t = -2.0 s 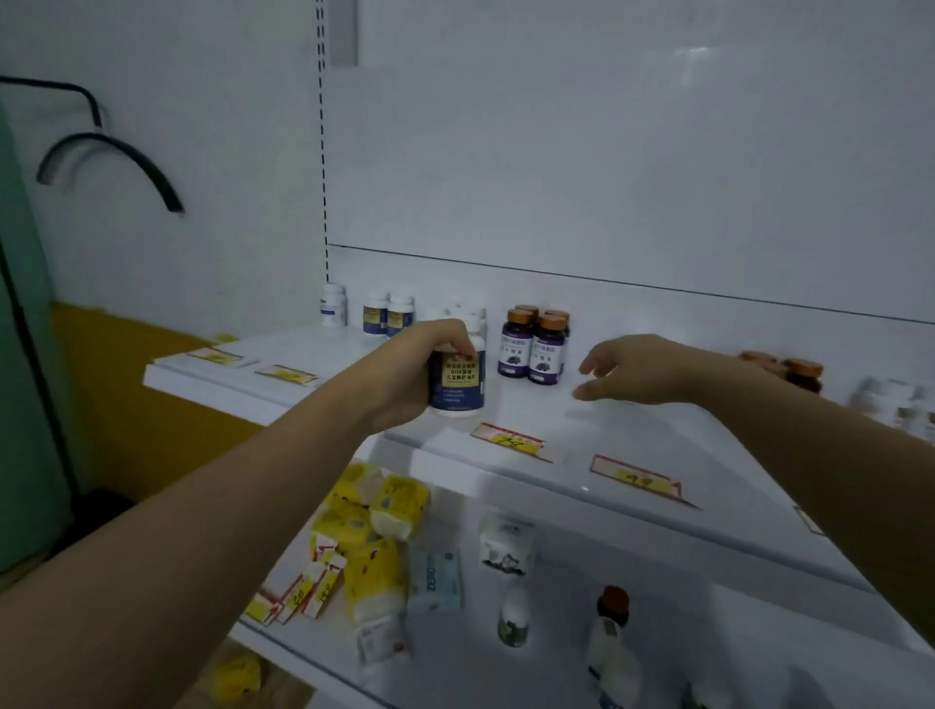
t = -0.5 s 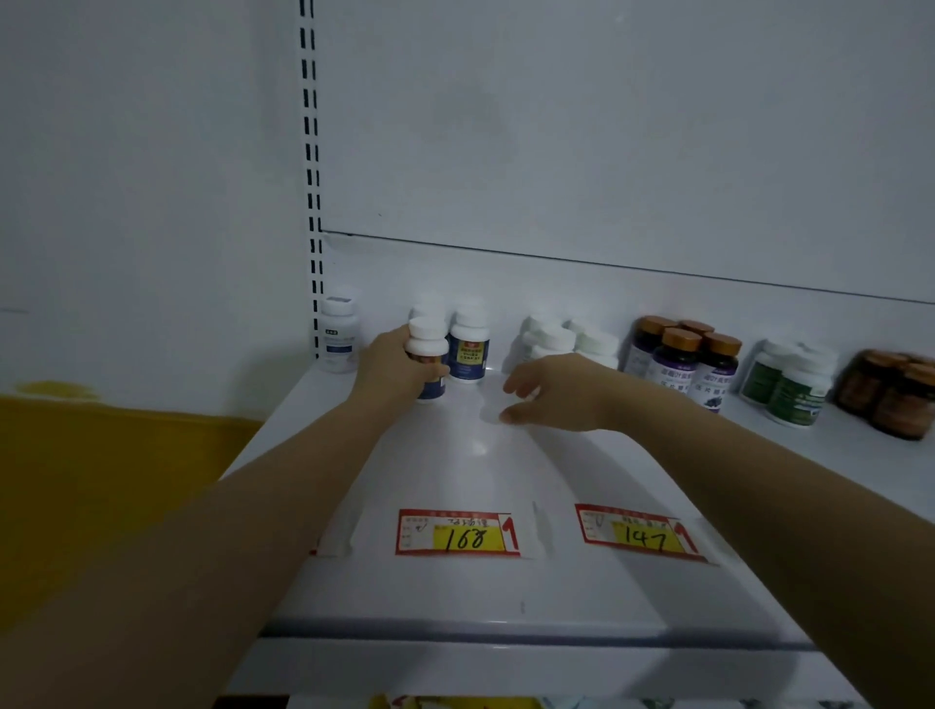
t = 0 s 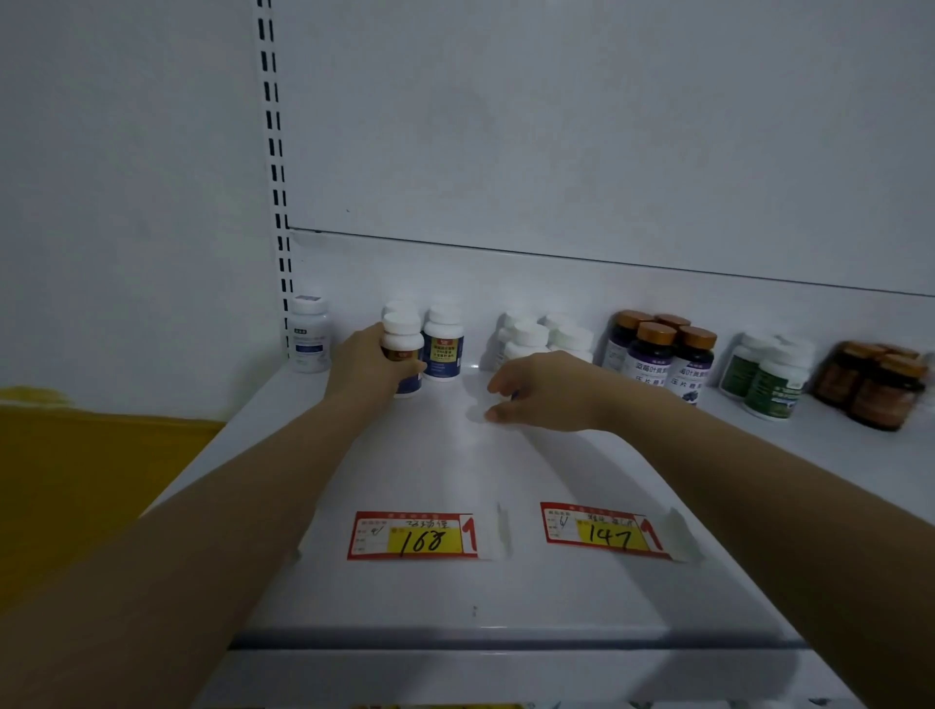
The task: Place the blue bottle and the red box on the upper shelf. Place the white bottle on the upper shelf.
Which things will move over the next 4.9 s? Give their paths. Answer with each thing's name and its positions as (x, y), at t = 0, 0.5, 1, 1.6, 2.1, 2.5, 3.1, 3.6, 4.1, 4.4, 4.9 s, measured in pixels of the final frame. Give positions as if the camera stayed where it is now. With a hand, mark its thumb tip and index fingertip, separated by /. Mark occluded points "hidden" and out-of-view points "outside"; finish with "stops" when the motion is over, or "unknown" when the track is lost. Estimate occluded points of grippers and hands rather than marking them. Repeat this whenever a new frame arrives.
white bottle with dark green landscape print: (727, 663) (727, 663) (727, 663) (727, 663) (727, 663) (727, 663) (731, 680) outside outside outside outside
white bottle with blue picture label: (765, 697) (765, 697) (765, 697) (765, 697) (765, 697) (765, 697) outside outside outside outside hidden
left hand: (427, 367)/(408, 344) (412, 408)/(372, 379) outside/(441, 531) outside outside outside/(758, 673) (761, 684)/(735, 643) outside outside outside unknown
right hand: (481, 408)/(487, 383) (503, 430)/(504, 394) outside/(657, 612) outside outside outside outside/(766, 671) outside outside outside unknown

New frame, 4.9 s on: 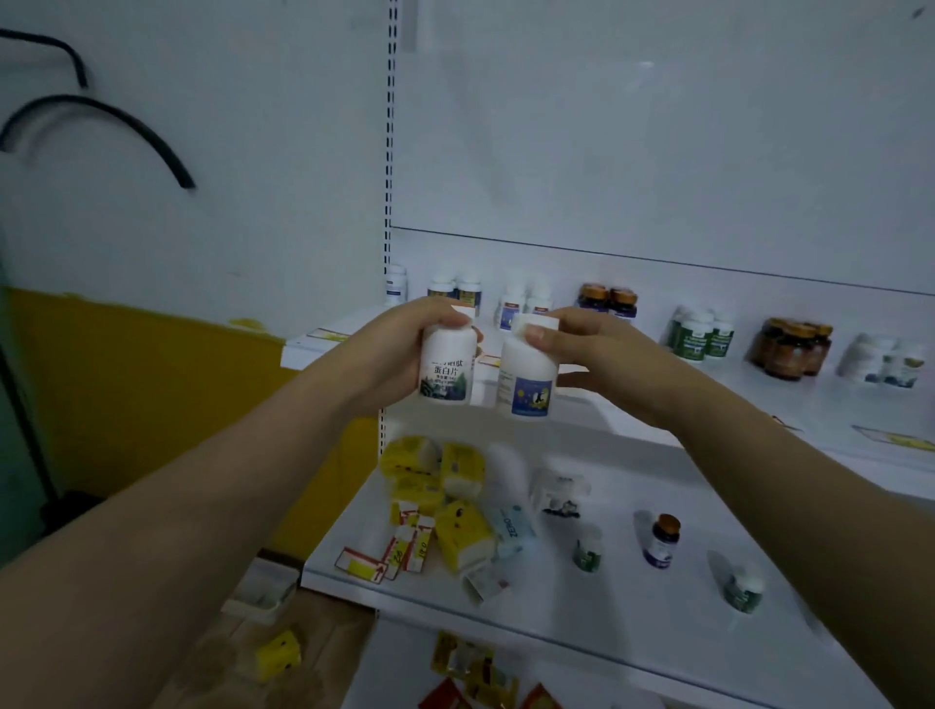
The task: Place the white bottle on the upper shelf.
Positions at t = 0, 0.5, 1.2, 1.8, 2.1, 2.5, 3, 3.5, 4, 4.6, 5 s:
white bottle with dark green landscape print: (447, 358) (426, 324) (462, 301) (451, 301) (462, 302) (551, 323) (830, 374) (904, 375) (907, 375) (894, 367) (894, 368)
white bottle with blue picture label: (529, 367) (521, 327) (512, 317) stops
left hand: (466, 321)/(477, 314) (442, 293)/(449, 286) (475, 280)/(480, 276) (464, 281)/(471, 278) (476, 287)/(483, 286) (569, 310)/(577, 299) (866, 357)/(877, 343) outside (931, 370)/(919, 353) (925, 361)/(900, 344) (929, 361)/(887, 351)
right hand: (526, 331)/(519, 337) (522, 293)/(524, 295) (509, 299)/(518, 298) (503, 296)/(520, 294) (536, 324)/(557, 332) (641, 353)/(665, 352) outside outside outside outside outside

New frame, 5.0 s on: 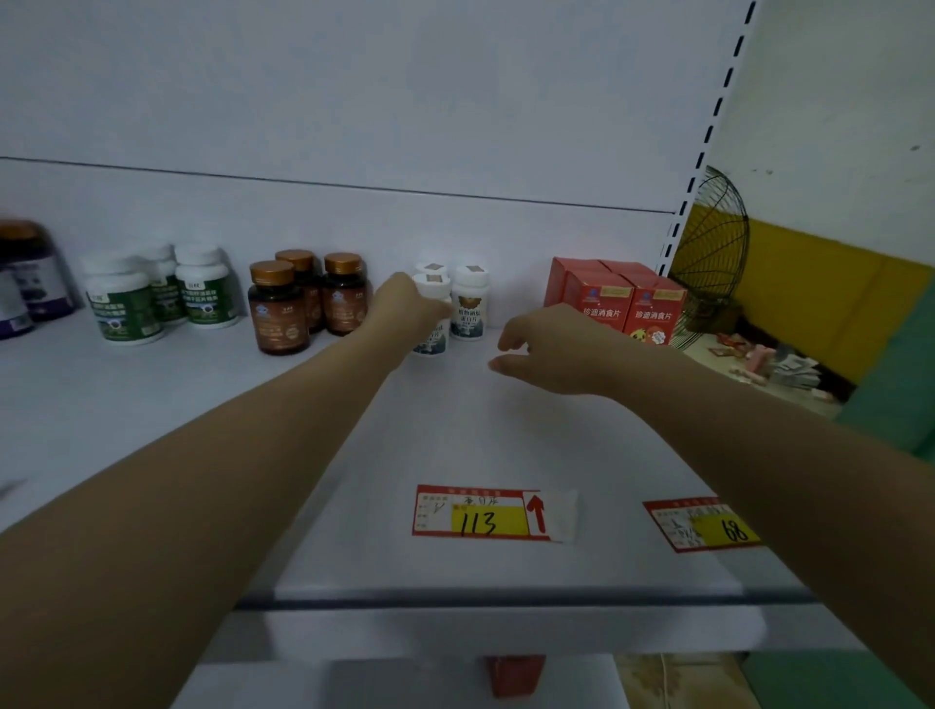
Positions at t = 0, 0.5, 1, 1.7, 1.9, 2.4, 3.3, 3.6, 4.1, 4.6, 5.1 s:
white bottle with thin blue stripe: (429, 636) (429, 636) (429, 636) (429, 636) (429, 636) (435, 638) outside outside hidden hidden hidden
white bottle with blue band label: (473, 626) (473, 626) (473, 626) (473, 626) (473, 626) (468, 642) outside outside hidden hidden hidden
left hand: (453, 302)/(424, 290) (386, 400)/(359, 350) outside/(181, 652) outside/(385, 693) (424, 699)/(406, 645) (434, 641)/(435, 603) outside outside unknown
right hand: (485, 356)/(496, 337) (456, 402)/(487, 381) outside/(410, 700) outside (495, 661)/(492, 627) (465, 630)/(463, 602) outside outside unknown

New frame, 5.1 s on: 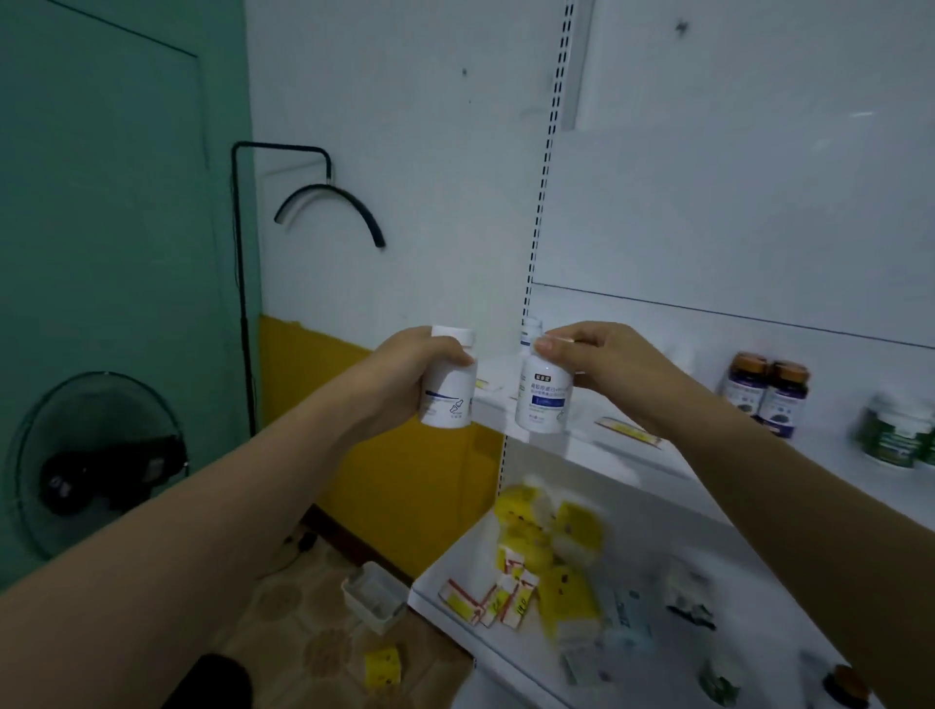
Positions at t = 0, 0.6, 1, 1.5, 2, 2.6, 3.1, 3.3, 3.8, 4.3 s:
white bottle with thin blue stripe: (449, 379) (458, 330) (494, 340) (519, 338) stops
white bottle with blue band label: (545, 387) (503, 342) (522, 347) (540, 344) stops
left hand: (470, 359)/(478, 346) (471, 321)/(471, 313) (509, 336)/(507, 327) (530, 336)/(531, 325) (536, 340)/(535, 329) (531, 353)/(515, 333) (490, 351)/(485, 340) (489, 374)/(486, 364) (572, 613)/(588, 567) outside
right hand: (537, 342)/(533, 344) (493, 317)/(501, 325) (512, 336)/(528, 327) (531, 329)/(547, 325) (546, 326)/(556, 321) (546, 327)/(554, 312) (521, 345)/(534, 342) (512, 376)/(532, 355) (667, 690)/(725, 662) outside

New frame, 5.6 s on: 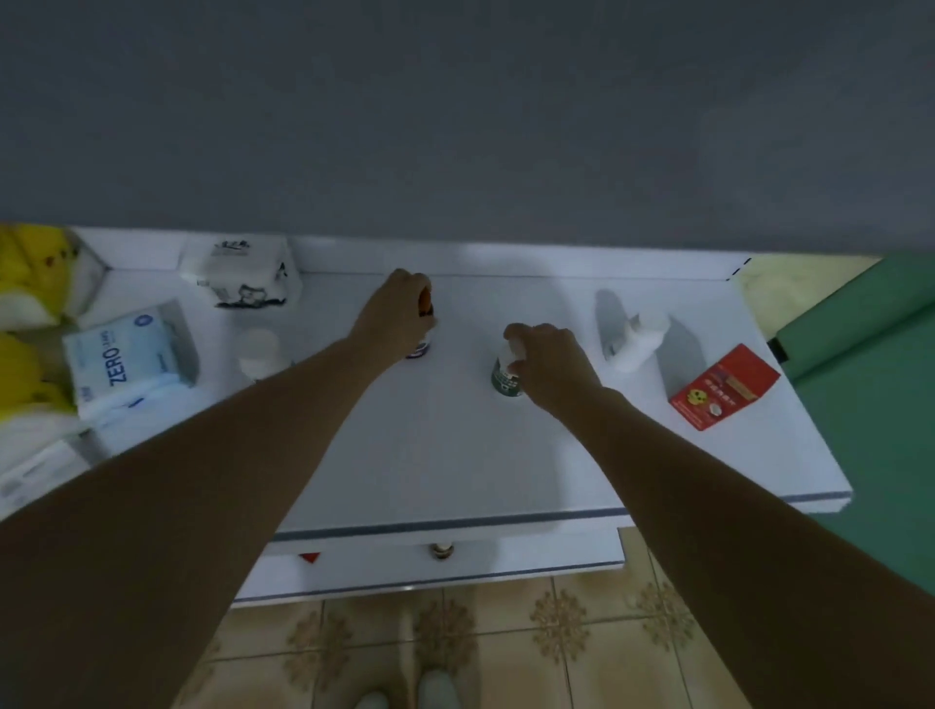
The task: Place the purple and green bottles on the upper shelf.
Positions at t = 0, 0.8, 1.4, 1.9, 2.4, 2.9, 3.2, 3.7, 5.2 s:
purple bottle with orange cap: (421, 322) (332, 602) hidden hidden hidden hidden hidden hidden outside
white bottle with green label: (508, 370) (443, 603) hidden hidden hidden hidden outside outside outside
left hand: (436, 317)/(421, 297) (348, 606)/(336, 552) unknown
right hand: (519, 359)/(512, 337) (438, 645)/(435, 563) unknown

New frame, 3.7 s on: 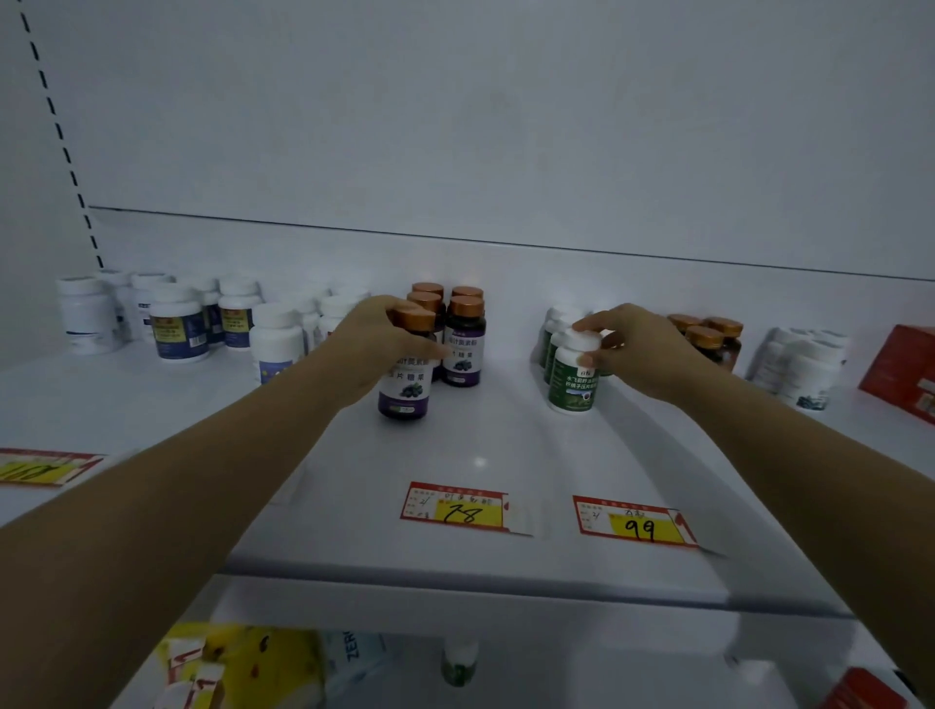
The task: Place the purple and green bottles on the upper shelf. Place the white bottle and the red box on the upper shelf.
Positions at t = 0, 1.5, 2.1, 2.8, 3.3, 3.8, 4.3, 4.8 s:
purple bottle with orange cap: (408, 365) (408, 338) stops
white bottle with blue picture label: (755, 654) (755, 654) (755, 654) (755, 654) (761, 639) outside outside outside
red box with yellow cartoon: (862, 691) (862, 691) (862, 691) (862, 691) outside outside outside outside
left hand: (448, 357)/(435, 322) (439, 408)/(417, 374) outside/(875, 601) outside/(805, 670) (778, 662)/(768, 618) outside/(805, 699) outside outside
right hand: (578, 355)/(575, 324) (536, 413)/(543, 379) outside outside (851, 703)/(840, 651) outside/(859, 698) outside outside

